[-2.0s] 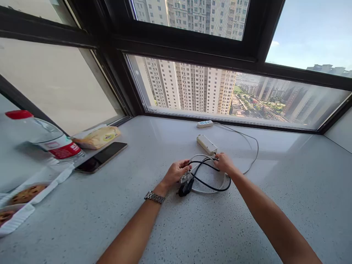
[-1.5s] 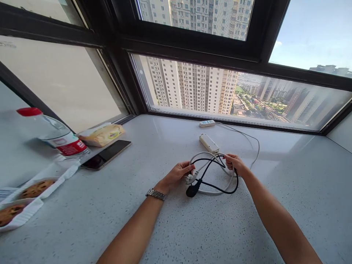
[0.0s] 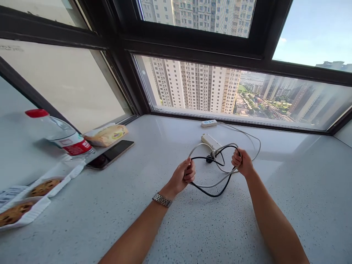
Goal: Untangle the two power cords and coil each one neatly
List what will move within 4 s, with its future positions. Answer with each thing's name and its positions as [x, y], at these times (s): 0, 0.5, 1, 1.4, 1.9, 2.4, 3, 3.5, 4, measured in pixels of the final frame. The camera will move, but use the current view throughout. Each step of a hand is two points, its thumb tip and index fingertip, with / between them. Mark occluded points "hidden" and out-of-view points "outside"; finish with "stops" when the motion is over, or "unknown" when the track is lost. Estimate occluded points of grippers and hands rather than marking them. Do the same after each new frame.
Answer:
cream power strip with black cord: [211, 143] [212, 143] [212, 144] [210, 144] [189, 133] stops
left hand: [192, 157]/[190, 168] [196, 160]/[192, 167] [247, 181]/[244, 185] [238, 156]/[238, 158] [195, 135]/[197, 137] [203, 162]/[202, 153] [195, 164]/[197, 163] stops
right hand: [238, 146]/[238, 153] [263, 128]/[260, 134] [323, 169]/[327, 183] [299, 160]/[303, 168] [258, 150]/[254, 154] unknown

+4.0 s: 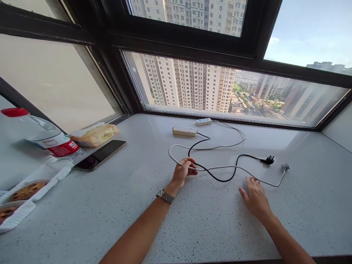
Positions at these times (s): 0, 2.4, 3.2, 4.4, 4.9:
cream power strip with black cord: [184, 133] [219, 137] stops
left hand: [192, 162]/[194, 162] [160, 133]/[165, 136] [215, 140]/[210, 131] [134, 121]/[138, 120] [178, 115]/[178, 137]
right hand: [241, 187]/[245, 179] outside/[348, 164] [268, 165]/[266, 171] [218, 180]/[218, 181] [248, 134]/[250, 144]

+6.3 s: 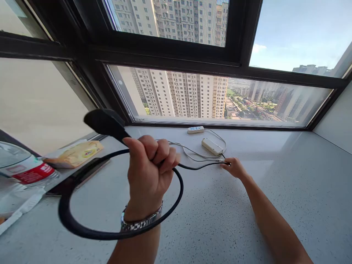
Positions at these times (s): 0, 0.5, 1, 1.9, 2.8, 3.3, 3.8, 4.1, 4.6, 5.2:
cream power strip with black cord: [212, 147] [216, 156] [214, 161] [226, 163] [231, 194] [224, 190] [210, 187] [217, 187] [213, 178] [222, 182]
left hand: [136, 134]/[153, 160] [175, 135]/[175, 145] [209, 151]/[209, 149] [194, 138]/[197, 140] [236, 167]/[232, 153] [217, 150]/[219, 151] [211, 152]/[211, 149] [214, 149]/[210, 147] [208, 149]/[203, 152] [213, 153]/[212, 152]
right hand: [218, 165]/[223, 170] [229, 151]/[221, 156] [214, 161]/[212, 155] [242, 147]/[237, 150] [255, 156]/[245, 158] [231, 157]/[229, 164] [187, 197]/[195, 187] [218, 159]/[220, 169] [212, 159]/[216, 158] [216, 166]/[213, 171]

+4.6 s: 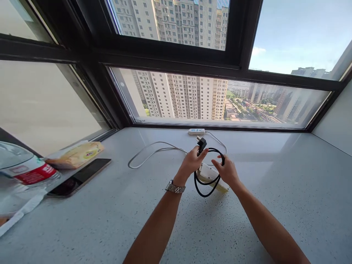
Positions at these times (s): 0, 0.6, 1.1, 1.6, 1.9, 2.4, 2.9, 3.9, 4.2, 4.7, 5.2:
cream power strip with black cord: [213, 178] [221, 182] [228, 187] [228, 190] [229, 190] [242, 198] [317, 174] [307, 185] [318, 177] [329, 176] [329, 176]
left hand: [209, 150]/[204, 153] [214, 154]/[212, 152] [222, 156]/[221, 153] [216, 151]/[222, 153] [213, 152]/[222, 149] [232, 163]/[227, 156] [238, 173]/[236, 167] [207, 184]/[210, 180] [207, 183]/[209, 181] [205, 177]/[204, 183] [216, 183]/[214, 175]
right hand: [212, 160]/[217, 159] [216, 167]/[214, 172] [221, 169]/[214, 170] [213, 176]/[213, 163] [214, 170]/[214, 167] [228, 171]/[227, 170] [290, 165]/[287, 162] [276, 185]/[273, 177] [293, 177]/[290, 174] [250, 169]/[252, 179] [223, 178]/[224, 169]

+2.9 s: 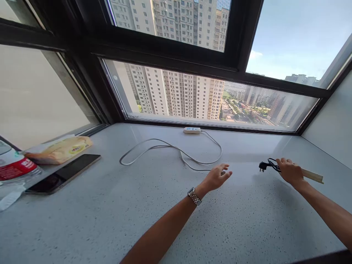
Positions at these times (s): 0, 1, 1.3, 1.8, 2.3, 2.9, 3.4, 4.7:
cream power strip with black cord: [304, 174] [295, 183] [305, 177] [313, 174] stops
left hand: [232, 172]/[230, 167] [201, 182]/[204, 179] [201, 182]/[203, 179] [200, 175]/[198, 182] [210, 181]/[208, 174] [46, 104]/[56, 137] [203, 142]/[197, 158] [71, 135]/[65, 135]
right hand: [280, 166]/[278, 163] [267, 184]/[265, 177] [283, 177]/[280, 174] [243, 168]/[245, 178] [217, 176]/[219, 168] [205, 176]/[213, 178] [246, 137]/[241, 146] [204, 186]/[214, 184]

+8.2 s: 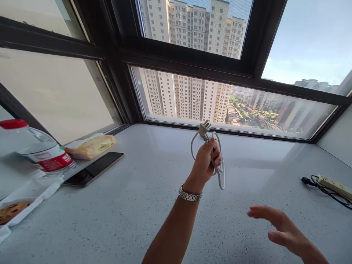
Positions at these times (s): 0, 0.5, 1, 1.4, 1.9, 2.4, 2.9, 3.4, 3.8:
white power strip with grey cord: [212, 143] [219, 151] [254, 178] [249, 192] [235, 193] [211, 190] [219, 180] [224, 177] [229, 177]
left hand: [217, 136]/[213, 150] [124, 129]/[128, 151] [189, 134]/[183, 149] [226, 145]/[218, 157] [205, 142]/[203, 151] [182, 152]/[181, 159] [207, 163]/[203, 165] [209, 164]/[204, 169] [206, 163]/[205, 163]
right hand: [249, 224]/[241, 201] [233, 176]/[237, 178] [245, 154]/[245, 159] [223, 154]/[221, 163] [218, 177]/[218, 162] [213, 198]/[213, 188] [223, 179]/[216, 171] [203, 194]/[203, 181] [209, 186]/[204, 181]

